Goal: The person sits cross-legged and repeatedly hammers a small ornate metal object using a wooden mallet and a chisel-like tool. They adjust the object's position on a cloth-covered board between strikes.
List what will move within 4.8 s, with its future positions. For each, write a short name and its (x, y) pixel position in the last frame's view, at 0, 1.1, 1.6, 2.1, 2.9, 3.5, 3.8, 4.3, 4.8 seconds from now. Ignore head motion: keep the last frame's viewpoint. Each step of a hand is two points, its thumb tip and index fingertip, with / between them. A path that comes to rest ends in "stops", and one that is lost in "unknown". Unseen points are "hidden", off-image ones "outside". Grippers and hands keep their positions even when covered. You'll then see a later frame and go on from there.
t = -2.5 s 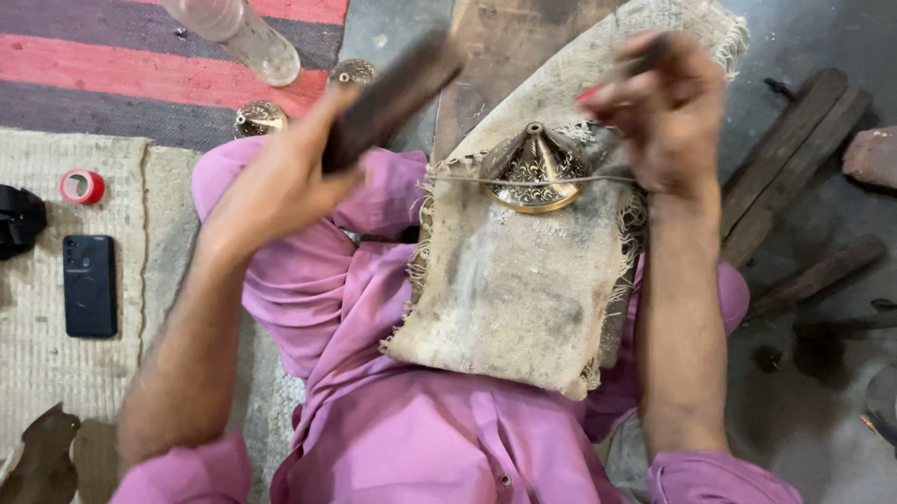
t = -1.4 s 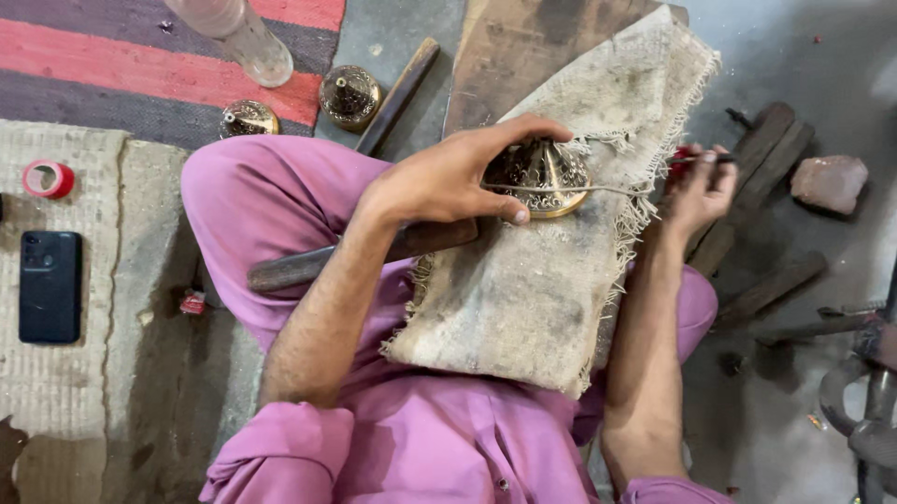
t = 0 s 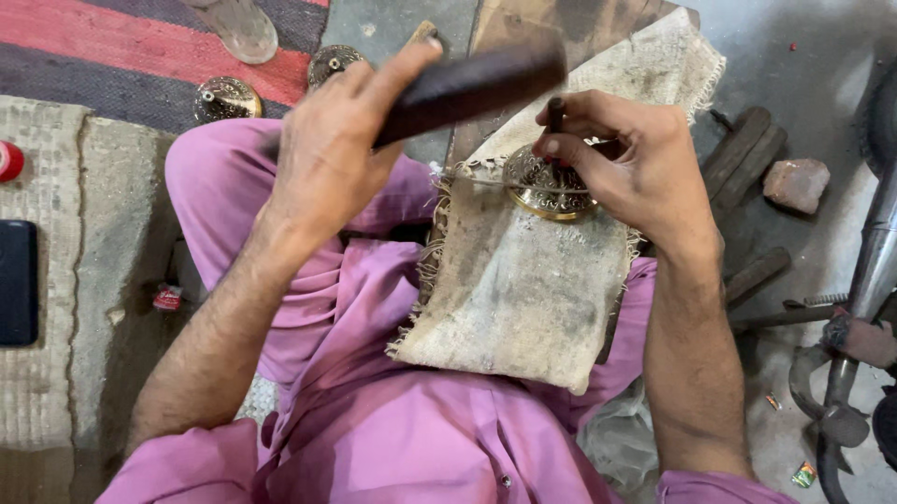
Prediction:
dark wooden mallet bar: (421, 106) (421, 93) (433, 79) (441, 92) (453, 97) (468, 102) (441, 118) (486, 105) (492, 103)
small dark metal chisel: (556, 133) (561, 133) (565, 129) (568, 135) (590, 135) (582, 148) (595, 139) (584, 148) (585, 146)
left hand: (406, 134)/(426, 50) (410, 118)/(441, 44) (424, 118)/(458, 34) (417, 116)/(466, 39) (463, 142)/(452, 38) (428, 129)/(466, 57) (411, 133)/(460, 63) (447, 137)/(494, 58) (459, 125)/(485, 40)
right hand: (559, 140)/(552, 111) (552, 136)/(561, 113) (560, 132)/(561, 108) (569, 132)/(564, 106) (578, 133)/(576, 111) (579, 154)/(576, 133) (585, 138)/(584, 120) (577, 148)/(577, 125) (579, 147)/(580, 127)

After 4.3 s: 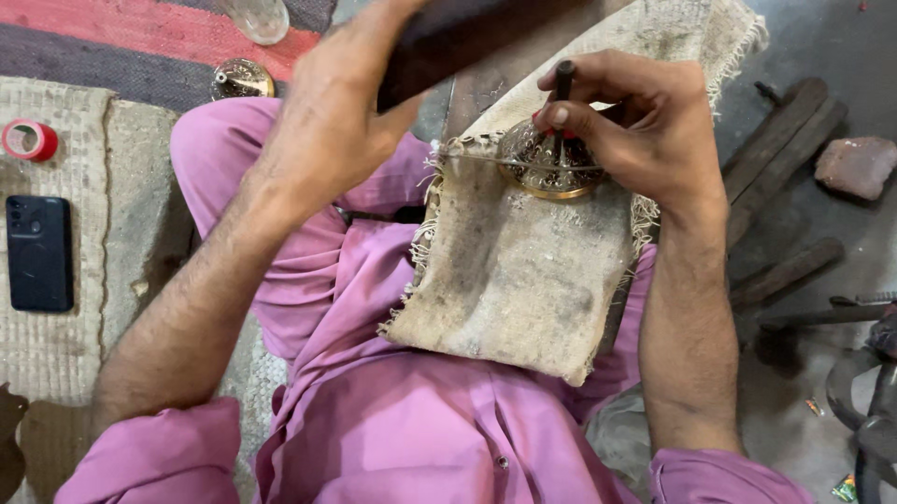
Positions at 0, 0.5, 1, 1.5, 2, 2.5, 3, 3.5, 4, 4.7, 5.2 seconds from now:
dark wooden mallet bar: (428, 53) (435, 51) (439, 38) (429, 33) (401, 58) (371, 215) (334, 229) (365, 215) (367, 101) (357, 58) (386, 63)
small dark metal chisel: (561, 108) (562, 105) (562, 103) (565, 101) (567, 101) (689, 78) (671, 96) (549, 99) (529, 100) stops
left hand: (403, 97)/outside (415, 82)/outside (403, 74)/outside (412, 68)/outside (374, 89)/(428, 0) (432, 209)/(429, 136) (567, 201)/(604, 73) (395, 216)/(393, 124) (383, 158)/(353, 87) (377, 101)/(351, 10) (381, 108)/(383, 12)
right hand: (553, 108)/(552, 81) (556, 106)/(555, 83) (558, 104)/(553, 78) (558, 110)/(551, 80) (565, 109)/(559, 85) (694, 71)/(687, 61) (666, 94)/(670, 72) (541, 107)/(539, 72) (520, 106)/(517, 70) (526, 101)/(531, 80) (525, 100)/(533, 68)

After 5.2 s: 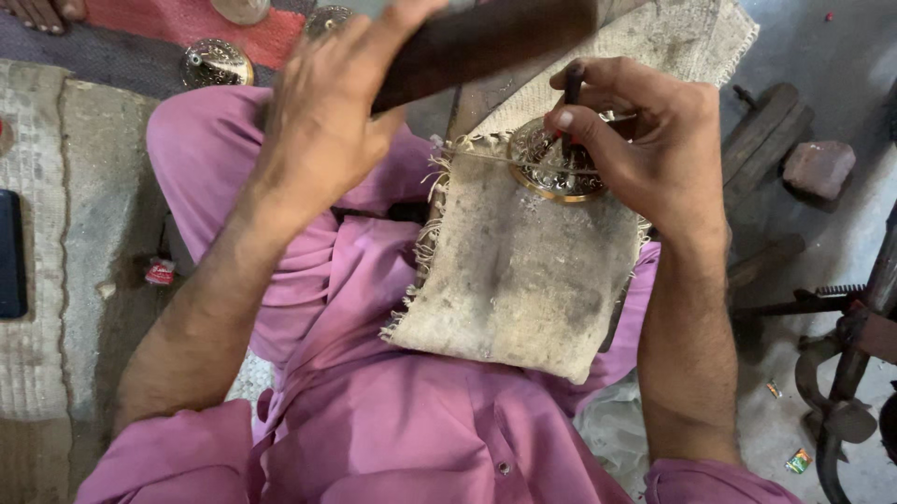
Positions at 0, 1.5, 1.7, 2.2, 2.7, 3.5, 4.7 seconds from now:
dark wooden mallet bar: (428, 63) (435, 27) (437, 25) (423, 63) (443, 74) (445, 74) (455, 60)
small dark metal chisel: (570, 106) (575, 102) (573, 101) (574, 109) (588, 112) (592, 109) (587, 116)
left hand: (407, 108)/(424, 8) (418, 96)/outside (413, 99)/outside (391, 104)/outside (454, 150)/(415, 53) (419, 117)/(441, 10) (415, 91)/outside
right hand: (560, 107)/(571, 75) (573, 103)/(572, 88) (575, 106)/(576, 99) (573, 107)/(572, 94) (583, 120)/(577, 101) (585, 116)/(583, 89) (578, 120)/(579, 103)

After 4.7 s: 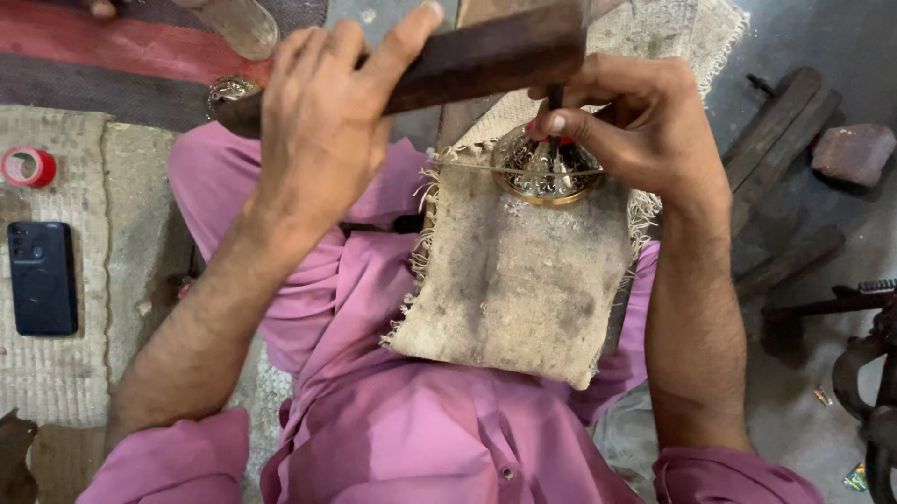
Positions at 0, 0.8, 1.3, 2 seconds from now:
dark wooden mallet bar: (409, 77) (421, 78) (422, 63) (385, 105)
small dark metal chisel: (554, 119) (559, 117) (562, 115) (577, 112)
left hand: (387, 108)/(427, 13) (412, 98)/(426, 8) (396, 88)/(429, 2) (450, 155)/(407, 83)
right hand: (545, 124)/(545, 106) (550, 121)/(548, 94) (555, 118)/(558, 108) (578, 124)/(570, 97)

